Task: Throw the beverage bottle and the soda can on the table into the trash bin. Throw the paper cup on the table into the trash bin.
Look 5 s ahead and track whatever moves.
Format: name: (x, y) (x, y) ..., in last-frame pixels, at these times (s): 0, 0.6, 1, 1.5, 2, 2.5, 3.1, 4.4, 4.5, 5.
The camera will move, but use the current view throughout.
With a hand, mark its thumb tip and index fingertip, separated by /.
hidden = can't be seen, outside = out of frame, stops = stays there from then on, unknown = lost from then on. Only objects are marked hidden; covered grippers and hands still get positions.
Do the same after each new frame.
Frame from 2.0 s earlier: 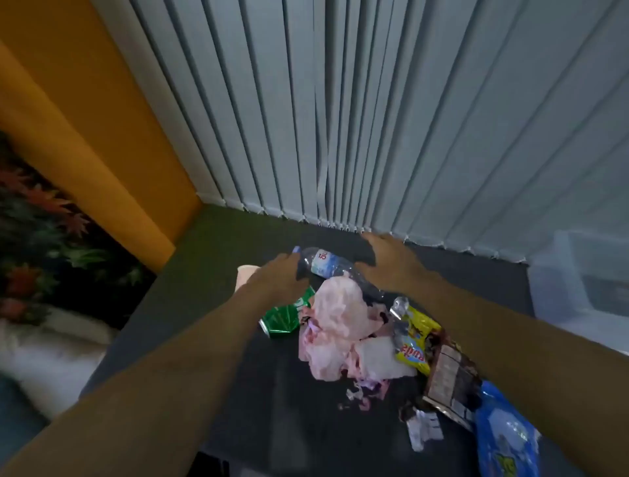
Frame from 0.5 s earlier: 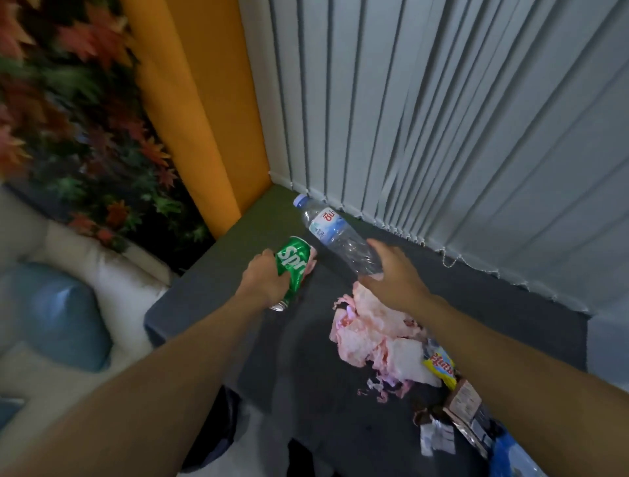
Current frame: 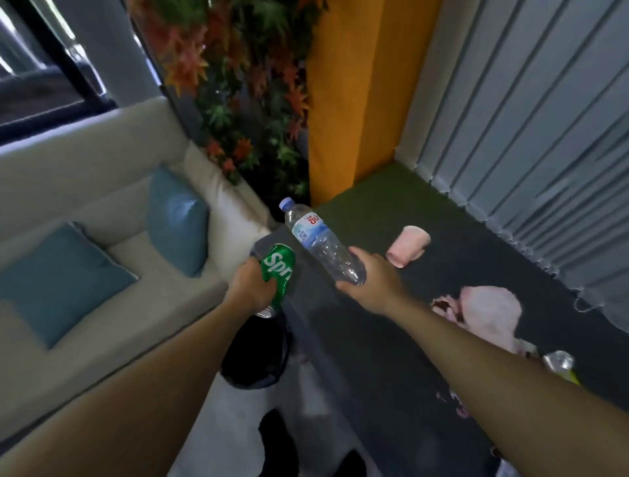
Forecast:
green Sprite can: (276, 275) (225, 337) (246, 363) stops
clear plastic water bottle: (322, 243) (232, 300) (246, 322) (229, 315) (229, 315) (229, 315) hidden hidden hidden hidden
crumpled pink paper cup: (408, 246) (408, 246) (408, 246) (408, 246) (408, 246) (408, 246) (408, 246) (408, 246) (444, 271) (479, 297)
left hand: (273, 278)/(263, 271) (208, 329)/(197, 328) (232, 347)/(221, 347) (237, 340)/(228, 332) (215, 295)/(209, 283) (216, 231)/(213, 214) (335, 219)/(329, 197) (443, 280)/(445, 238) (460, 287)/(458, 251) (501, 317)/(498, 279)
right hand: (335, 284)/(349, 248) (249, 336)/(262, 315) (260, 353)/(269, 342) (254, 349)/(271, 332) (227, 307)/(245, 291) (234, 244)/(258, 227) (359, 234)/(384, 220) (545, 325)/(568, 322) (553, 334)/(577, 331) (517, 370)/(569, 355)

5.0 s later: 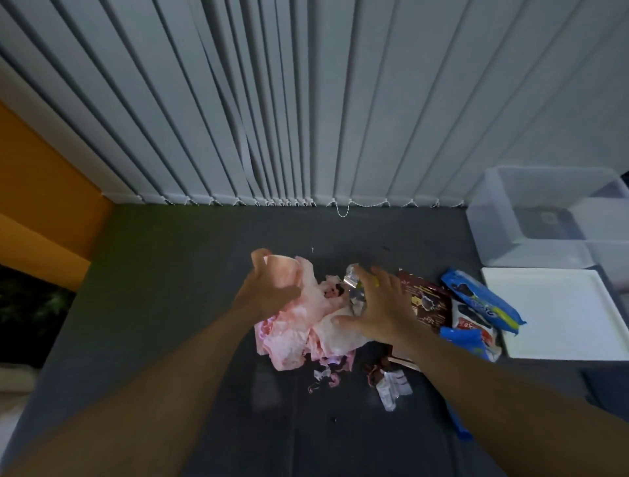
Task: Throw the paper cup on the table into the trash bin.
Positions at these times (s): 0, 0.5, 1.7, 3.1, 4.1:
crumpled pink paper cup: (281, 272) (274, 288) (246, 299) (164, 327) outside
pink paper cup: hidden hidden (289, 272) (225, 263) (112, 442)
left hand: (297, 286)/(271, 257) (290, 311)/(262, 273) (258, 317)/(222, 283) (160, 340)/(121, 332) outside
right hand: (335, 318)/(355, 268) (335, 309)/(329, 294) (296, 300)/(322, 284) (214, 284)/(212, 282) outside

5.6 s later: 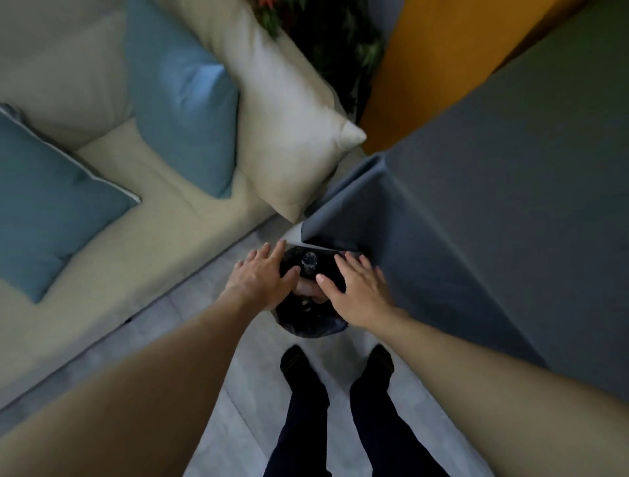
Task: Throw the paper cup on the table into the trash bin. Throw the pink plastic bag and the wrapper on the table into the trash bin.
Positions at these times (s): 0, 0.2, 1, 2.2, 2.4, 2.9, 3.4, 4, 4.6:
left hand: (299, 264)/(280, 234) (288, 237)/(270, 202) (579, 114)/(528, 23) outside outside outside outside outside outside
right hand: (321, 275)/(338, 252) (313, 256)/(335, 226) outside outside outside outside outside outside outside

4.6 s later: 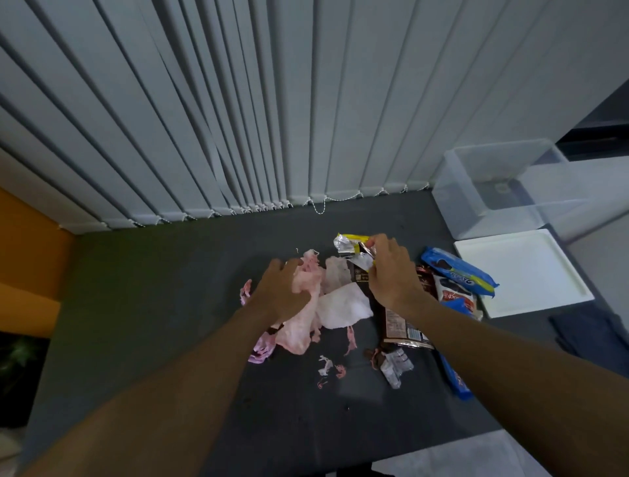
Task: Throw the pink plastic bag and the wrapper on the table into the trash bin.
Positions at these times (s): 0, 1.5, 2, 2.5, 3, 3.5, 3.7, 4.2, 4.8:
crumpled pink plastic bag: (303, 310) (256, 338) (253, 320) (251, 351) (260, 331) (243, 321) (230, 347) outside outside
yellow foil wrapper: (357, 252) (335, 270) (327, 263) (334, 268) (335, 273) (318, 262) (300, 274) (213, 355) outside
left hand: (309, 291)/(302, 260) (271, 356)/(265, 323) (263, 297)/(256, 294) (272, 352)/(262, 330) (274, 326)/(270, 313) (257, 308)/(247, 305) (248, 334)/(232, 328) outside outside
right hand: (374, 266)/(369, 244) (351, 285)/(345, 263) (343, 278)/(335, 256) (351, 282)/(344, 260) (349, 285)/(345, 258) (337, 277)/(326, 257) (323, 289)/(309, 271) (239, 378)/(217, 363) outside

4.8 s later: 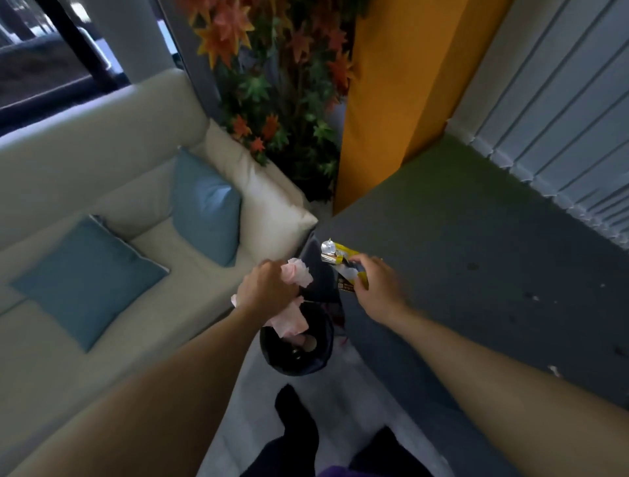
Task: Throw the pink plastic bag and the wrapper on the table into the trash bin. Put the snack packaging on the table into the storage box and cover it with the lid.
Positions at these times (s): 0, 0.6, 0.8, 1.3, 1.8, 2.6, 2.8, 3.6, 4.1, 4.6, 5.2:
crumpled pink plastic bag: (288, 300) (266, 316) (276, 323) (292, 334) (295, 340) (295, 340) (295, 340) (295, 340) hidden hidden hidden
yellow foil wrapper: (343, 263) (308, 301) (312, 314) (311, 332) (313, 333) (313, 333) (313, 333) (313, 333) hidden hidden hidden
left hand: (294, 285)/(288, 279) (271, 302)/(266, 297) (280, 312)/(272, 308) (299, 326)/(280, 318) (284, 324)/(276, 311) (248, 247)/(233, 224) (267, 223)/(250, 200) (440, 217)/(435, 179) (559, 298)/(563, 252) outside outside
right hand: (358, 274)/(351, 259) (312, 309)/(307, 297) (311, 321)/(308, 309) (305, 336)/(309, 317) (302, 330)/(308, 313) (270, 253)/(282, 232) (293, 230)/(307, 207) (482, 249)/(512, 234) (610, 369)/outside outside outside

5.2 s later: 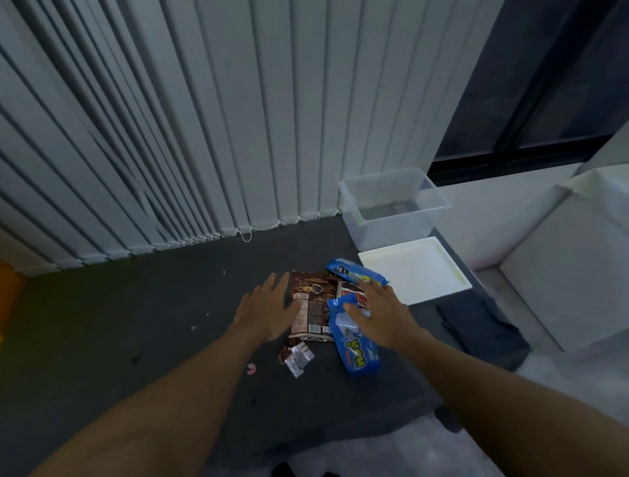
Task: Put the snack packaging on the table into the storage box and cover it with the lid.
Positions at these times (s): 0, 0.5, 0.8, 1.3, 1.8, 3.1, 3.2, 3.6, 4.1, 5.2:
blue Oreo pack: (357, 273) (357, 273) (357, 273) (347, 269) (352, 253) (361, 216) (362, 215) (365, 213) hidden hidden
large blue snack bag: (353, 337) (353, 337) (353, 337) (357, 331) (347, 299) (335, 259) (336, 255) (352, 212) (391, 188) (383, 212)
left hand: (301, 297)/(286, 270) (338, 285)/(324, 260) (346, 286)/(330, 270) (367, 311)/(331, 299) (349, 281)/(331, 279) (331, 243)/(313, 241) (332, 240)/(315, 238) (347, 198)/(329, 196) (393, 176)/(370, 177) (385, 231)/(375, 209)
right hand: (344, 302)/(358, 280) (366, 280)/(381, 263) (361, 272)/(372, 256) (356, 281)/(353, 262) (362, 263)/(351, 244) (365, 232)/(357, 214) (364, 230)/(357, 214) (381, 201)/(383, 185) (411, 201)/(417, 184) (412, 200)/(417, 186)

